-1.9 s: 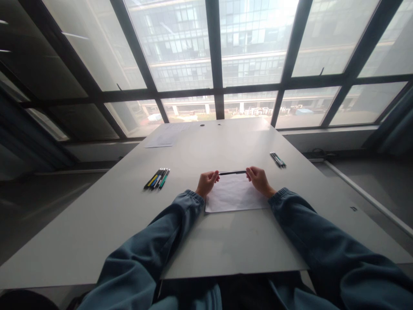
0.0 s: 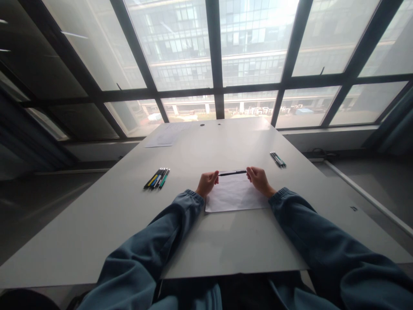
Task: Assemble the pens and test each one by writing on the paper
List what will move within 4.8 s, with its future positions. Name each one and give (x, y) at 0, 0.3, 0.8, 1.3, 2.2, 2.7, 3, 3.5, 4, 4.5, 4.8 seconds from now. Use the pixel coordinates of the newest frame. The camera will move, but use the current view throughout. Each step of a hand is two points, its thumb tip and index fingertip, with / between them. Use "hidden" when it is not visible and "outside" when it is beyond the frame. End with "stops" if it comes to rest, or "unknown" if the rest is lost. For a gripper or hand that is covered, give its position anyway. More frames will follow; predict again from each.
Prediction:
left hand: (218, 171)/(218, 183) (219, 171)/(218, 184) (219, 171)/(218, 184) (219, 171)/(217, 184) (222, 173)/(221, 176) (222, 175)/(221, 174) (222, 175)/(221, 175) (221, 174)/(221, 179) (220, 173)/(221, 171) (222, 175)/(223, 174) (222, 174)/(222, 174)

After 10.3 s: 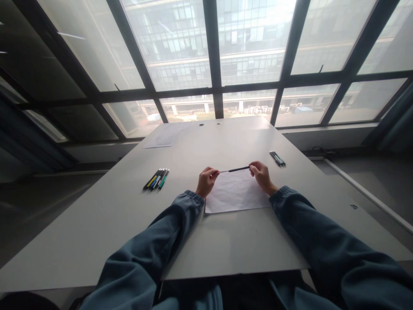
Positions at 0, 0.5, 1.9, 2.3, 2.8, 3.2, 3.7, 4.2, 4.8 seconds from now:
black pen barrel: (240, 169) (246, 165) (234, 175) stops
thin ink refill: (225, 171) (222, 169) (231, 183) (231, 183) (232, 182) (235, 179) (236, 181) stops
small pen tip cone: (217, 172) (214, 170) hidden hidden hidden (218, 182) stops
left hand: (219, 172)/(220, 174) (215, 170)/(216, 171) (225, 183)/(227, 184) (225, 184)/(227, 184) (226, 182)/(227, 182) (223, 180)/(225, 180) (224, 183)/(225, 184) (216, 170)/(221, 178) (218, 171)/(221, 179)
right hand: (251, 166)/(249, 167) (258, 164)/(258, 164) (245, 175)/(242, 174) (245, 176)/(241, 174) (238, 183)/(237, 184) (244, 177)/(243, 181) (243, 180)/(244, 183) (244, 172)/(248, 178) (245, 172)/(249, 179)

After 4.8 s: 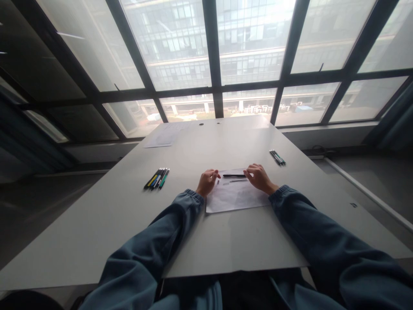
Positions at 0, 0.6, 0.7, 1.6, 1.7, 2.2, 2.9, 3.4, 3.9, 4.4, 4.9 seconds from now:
left hand: (218, 170)/(221, 179) (220, 172)/(221, 180) (220, 172)/(222, 180) (228, 187)/(225, 183) (228, 187)/(225, 183) (226, 184)/(225, 184) (225, 182)/(224, 183) (224, 177)/(223, 177) (224, 177)/(224, 178) (226, 179)/(225, 180) (227, 180)/(227, 181)
right hand: (244, 171)/(249, 178) (244, 171)/(248, 178) (245, 171)/(248, 178) (241, 180)/(241, 181) (241, 181)/(241, 181) (242, 180)/(241, 182) (242, 179)/(242, 182) (242, 175)/(242, 178) (241, 176)/(241, 178) (239, 179)/(238, 180) (237, 182)/(236, 182)

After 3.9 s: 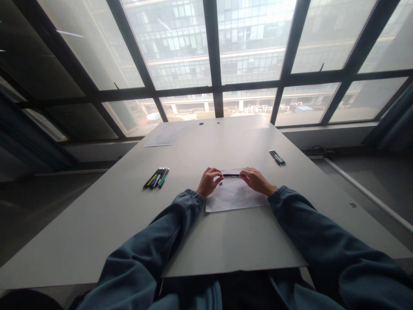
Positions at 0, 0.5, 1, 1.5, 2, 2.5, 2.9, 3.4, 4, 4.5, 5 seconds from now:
left hand: (224, 177)/(224, 178) (226, 179)/(225, 180) (227, 180)/(227, 181) (227, 181)/(228, 181) (223, 174)/(224, 173) (223, 184)/(222, 183) (223, 180)/(223, 180) (225, 180)/(224, 180) (227, 182)/(226, 182) (229, 182)/(230, 182) (230, 183)/(230, 183)
right hand: (241, 176)/(240, 178) (239, 178)/(238, 180) (237, 182)/(236, 181) (237, 182)/(236, 184) (238, 180)/(237, 183) (241, 176)/(239, 180) (239, 177)/(239, 180) (238, 179)/(237, 182) (238, 180)/(237, 184) stops

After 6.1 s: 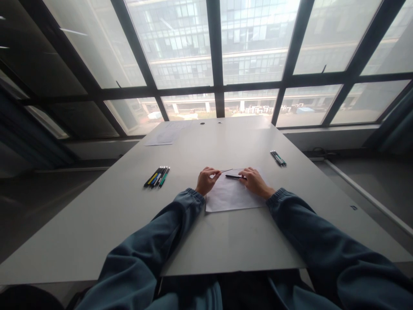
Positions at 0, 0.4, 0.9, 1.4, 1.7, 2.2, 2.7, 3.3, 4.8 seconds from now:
black pen barrel: (236, 177) (237, 176) (243, 168) (240, 170) (236, 175) stops
right hand: (240, 179)/(238, 177) (242, 176)/(240, 177) (248, 170)/(246, 170) (245, 171)/(243, 172) (241, 175)/(239, 175) (240, 176)/(238, 176) stops

